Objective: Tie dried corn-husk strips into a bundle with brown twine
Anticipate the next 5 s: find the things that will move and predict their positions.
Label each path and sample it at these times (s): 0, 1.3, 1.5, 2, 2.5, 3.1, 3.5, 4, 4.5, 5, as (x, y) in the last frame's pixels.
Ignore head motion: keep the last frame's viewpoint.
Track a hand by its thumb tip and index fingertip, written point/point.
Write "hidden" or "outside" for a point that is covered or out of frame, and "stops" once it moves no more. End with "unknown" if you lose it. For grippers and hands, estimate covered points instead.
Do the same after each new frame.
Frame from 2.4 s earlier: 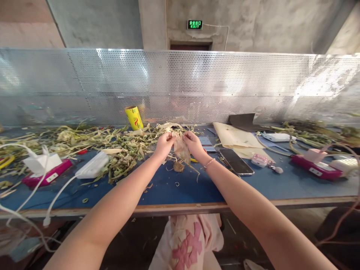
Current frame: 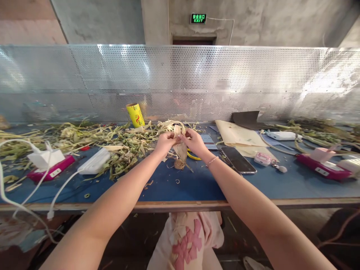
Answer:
left hand: (184, 139)/(178, 139) (180, 135)/(177, 139) (179, 135)/(177, 138) (177, 131)/(175, 135) (177, 132)/(175, 136) (176, 131)/(173, 134) (181, 134)/(177, 136) (183, 137)/(179, 135) (180, 134)/(178, 136) (178, 135)/(176, 136)

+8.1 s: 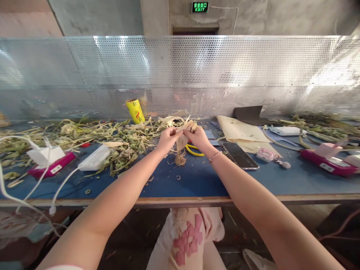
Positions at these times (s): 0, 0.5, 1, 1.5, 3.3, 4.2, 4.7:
pale dried corn-husk bundle: (183, 135) (184, 135) (181, 137) (179, 132) (180, 129) (178, 127) (177, 130)
left hand: (182, 132)/(181, 132) (183, 133)/(181, 133) (181, 130)/(177, 133) (177, 127)/(174, 132) (177, 129)/(176, 131) (181, 128)/(177, 131) (181, 130)/(179, 130)

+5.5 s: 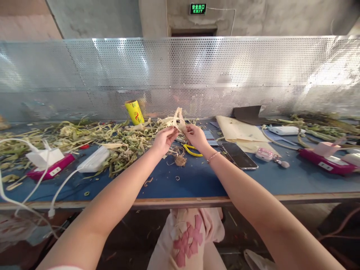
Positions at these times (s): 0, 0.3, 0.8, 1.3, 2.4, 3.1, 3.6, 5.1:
pale dried corn-husk bundle: (178, 122) (177, 123) (173, 125) (186, 124) (187, 127) (168, 124) (174, 126) (172, 122)
length of brown twine: (172, 154) (172, 154) (172, 154) (172, 154) (172, 154) (172, 154) (171, 153) (174, 146)
left hand: (174, 131)/(174, 128) (178, 130)/(175, 129) (179, 131)/(171, 130) (186, 137)/(181, 131) (181, 136)/(181, 134) (168, 128)/(166, 129) (171, 131)/(169, 132) (171, 127)/(171, 130)
right hand: (183, 133)/(183, 131) (183, 132)/(179, 134) (179, 135)/(176, 139) (180, 128)/(183, 131) (180, 131)/(183, 134) (179, 144)/(178, 144) (176, 146)/(176, 146) (178, 134)/(177, 134)

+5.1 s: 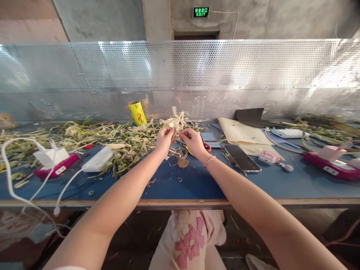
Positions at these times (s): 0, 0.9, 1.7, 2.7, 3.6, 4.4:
pale dried corn-husk bundle: (175, 124) (173, 124) (169, 125) (172, 123) (154, 123) (175, 128)
length of brown twine: (178, 148) (178, 151) (167, 151) (178, 143) (173, 133) (178, 137)
left hand: (175, 128)/(174, 131) (173, 129)/(169, 132) (169, 132)/(168, 133) (173, 128)/(171, 130) (158, 128)/(156, 128) (178, 134)/(175, 133)
right hand: (181, 135)/(180, 135) (185, 147)/(181, 146) (169, 154)/(169, 154) (181, 136)/(182, 138) (192, 125)/(194, 128) (180, 134)/(181, 134)

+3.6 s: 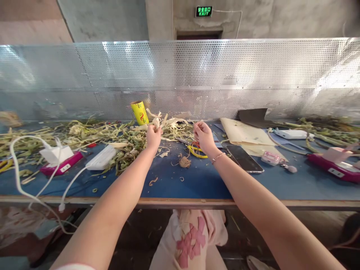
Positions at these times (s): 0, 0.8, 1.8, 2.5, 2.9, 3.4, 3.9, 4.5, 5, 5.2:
pale dried corn-husk bundle: (156, 122) (177, 127) (181, 129) (184, 125) (185, 123) (188, 122) (190, 124) (187, 124) (183, 124) (183, 124)
length of brown twine: (175, 133) (180, 136) (182, 137) (181, 135) (182, 134) (182, 133) (184, 133) (182, 134) stops
left hand: (160, 127)/(158, 127) (179, 134)/(177, 133) (188, 139)/(186, 138) (181, 127)/(179, 132) (183, 127)/(181, 133) (185, 132)/(179, 130) (186, 133)/(184, 129) (183, 129)/(181, 132) (180, 129)/(178, 130) (180, 129)/(175, 129)
right hand: (194, 125)/(196, 127) (182, 133)/(183, 134) (184, 131)/(188, 132) (186, 132)/(188, 133) (186, 133)/(186, 134) (185, 131)/(186, 134) (186, 131)/(188, 134) (184, 134)/(185, 136) (184, 135)/(184, 134) (185, 135)/(184, 133)

